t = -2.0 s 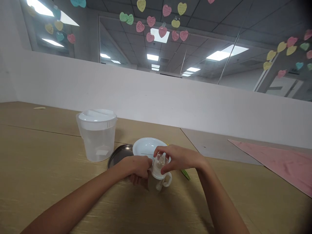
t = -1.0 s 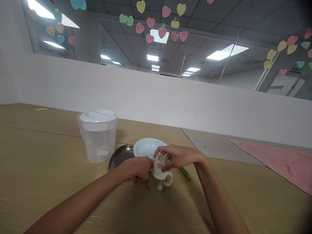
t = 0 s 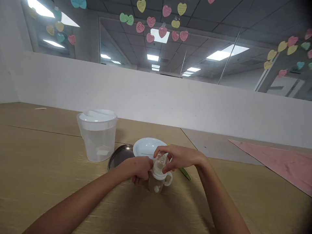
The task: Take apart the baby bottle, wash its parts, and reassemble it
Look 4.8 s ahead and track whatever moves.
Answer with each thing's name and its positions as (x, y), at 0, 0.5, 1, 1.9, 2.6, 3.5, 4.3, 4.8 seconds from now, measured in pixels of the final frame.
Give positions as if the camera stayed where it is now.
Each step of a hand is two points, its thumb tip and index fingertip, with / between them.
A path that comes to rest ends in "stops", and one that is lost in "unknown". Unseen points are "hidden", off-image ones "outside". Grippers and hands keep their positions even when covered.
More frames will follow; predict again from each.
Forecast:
clear bottle cap: (161, 161) (161, 163) (167, 153) (157, 156) (151, 151) stops
white screw collar ring: (159, 173) (159, 173) (159, 173) (159, 173) (159, 170) (159, 171) (161, 163) (168, 132)
clear silicone nipple: hidden hidden (161, 164) (161, 164) hidden (161, 164) (163, 159) (172, 131)
straw with white weight: (157, 187) (157, 187) (157, 187) (157, 187) (157, 187) (157, 187) (159, 177) (157, 147)
left hand: (143, 181)/(148, 181) (143, 180)/(148, 181) (143, 180)/(145, 182) (143, 179)/(144, 182) (143, 179)/(145, 181) (143, 179)/(147, 181) (142, 181)/(146, 183) (146, 184)/(140, 181)
right hand: (165, 173)/(157, 160) (164, 174)/(157, 162) (165, 153)/(165, 146) (161, 159)/(159, 154) (156, 172)/(165, 167) (167, 170)/(152, 171) (167, 156)/(162, 160) (174, 128)/(173, 127)

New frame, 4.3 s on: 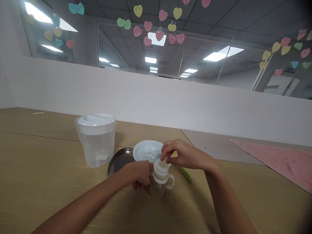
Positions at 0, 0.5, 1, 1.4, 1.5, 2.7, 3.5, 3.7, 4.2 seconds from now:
white screw collar ring: (161, 168) (168, 136) (163, 142) (160, 142) (161, 143) (173, 134) (154, 144) (156, 145) (149, 155)
clear silicone nipple: (164, 162) (172, 133) (165, 138) (163, 138) (164, 138) (176, 131) (159, 140) (161, 143) (164, 149)
straw with white weight: (160, 182) (158, 151) (157, 154) (154, 156) (153, 155) (153, 156) (155, 161) stops
left hand: (143, 186)/(147, 187) (147, 189)/(141, 186) (150, 171)/(150, 164) (156, 167)/(160, 153) (155, 166)/(160, 154) (150, 169)/(150, 167) (163, 149)/(161, 145) (165, 152)/(164, 147) (152, 162)/(153, 154)
right hand: (168, 159)/(162, 164) (174, 131)/(173, 129) (166, 136)/(164, 134) (164, 137)/(163, 134) (164, 136)/(163, 134) (178, 130)/(177, 129) (154, 140)/(158, 141) (158, 138)/(161, 145) (162, 152)/(165, 153)

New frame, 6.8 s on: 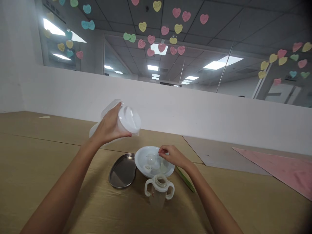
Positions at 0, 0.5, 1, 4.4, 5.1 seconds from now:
clear pitcher with white lid: hidden (131, 128) (131, 129) (101, 146) (101, 146)
yellow sponge brush with green handle: (183, 176) (183, 176) (183, 176) (186, 162) (186, 159)
right hand: (161, 154)/(159, 156) (160, 152)/(157, 153) (161, 152)/(158, 154) (188, 168)/(184, 164) (190, 163)/(185, 160)

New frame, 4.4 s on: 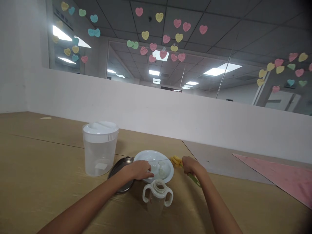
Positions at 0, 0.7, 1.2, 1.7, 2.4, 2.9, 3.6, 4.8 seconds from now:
straw with white weight: (158, 170) (157, 170) (157, 172) (155, 158) (152, 138) (154, 146) (150, 141) hidden
yellow sponge brush with green handle: (185, 167) (185, 164) (185, 164) (186, 163) (183, 158) (171, 152) (170, 143) (169, 149)
right hand: (188, 174)/(183, 170) (189, 169)/(184, 165) (189, 168)/(184, 165) (189, 167)/(185, 164) (186, 163)/(184, 161) (175, 157)/(173, 158) (173, 148)/(170, 150) (171, 151)/(165, 144)

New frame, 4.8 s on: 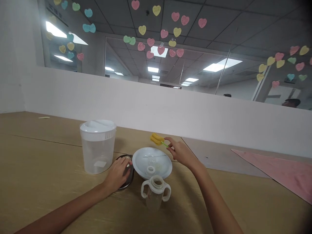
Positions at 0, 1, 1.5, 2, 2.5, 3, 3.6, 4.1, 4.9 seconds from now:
clear bottle cap: (151, 161) (151, 156) (136, 140) (141, 144) (133, 154) (127, 161) hidden hidden (122, 165)
clear silicone nipple: (160, 166) (160, 166) (160, 166) (160, 166) (160, 166) (155, 157) (149, 147) (142, 143) (139, 139)
yellow sponge brush with green handle: (166, 146) (167, 145) (158, 147) (156, 148) (162, 144) (156, 153) (167, 137) (158, 140) (160, 139)
left hand: (128, 168)/(131, 166) (152, 159)/(153, 151) (135, 134)/(140, 136) (142, 136)/(146, 141) unknown
right hand: (169, 148)/(163, 141) (170, 147)/(165, 145) (164, 151)/(158, 150) (161, 152)/(154, 148) (165, 147)/(163, 150) (159, 161)/(160, 161) (154, 145)/(153, 144) (160, 140)/(168, 155) (160, 139)/(170, 152)

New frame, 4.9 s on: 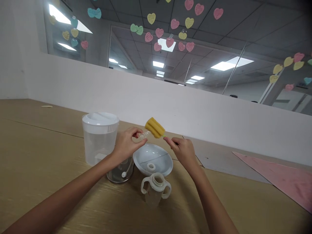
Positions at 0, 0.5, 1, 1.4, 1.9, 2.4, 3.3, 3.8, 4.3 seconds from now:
clear silicone nipple: (142, 136) (139, 136) (144, 133) (143, 134) (143, 134) (143, 136) (128, 158) (129, 157) (129, 156)
yellow sponge brush with green handle: (164, 136) (159, 140) (168, 135) (167, 137) (166, 137) (167, 137) (167, 136) (166, 137) (163, 138)
left hand: (145, 139)/(143, 134) (144, 137)/(141, 135) (147, 137)/(144, 132) (148, 137)/(145, 134) (148, 137)/(143, 134) (148, 138)/(144, 134) (122, 162)/(126, 160) (133, 154)/(129, 157) (151, 166)/(152, 170)
right hand: (164, 137)/(173, 151) (162, 140)/(175, 153) (170, 138)/(182, 150) (169, 138)/(183, 150) (168, 139)/(182, 151) (169, 139)/(181, 151) (169, 138)/(179, 149) stops

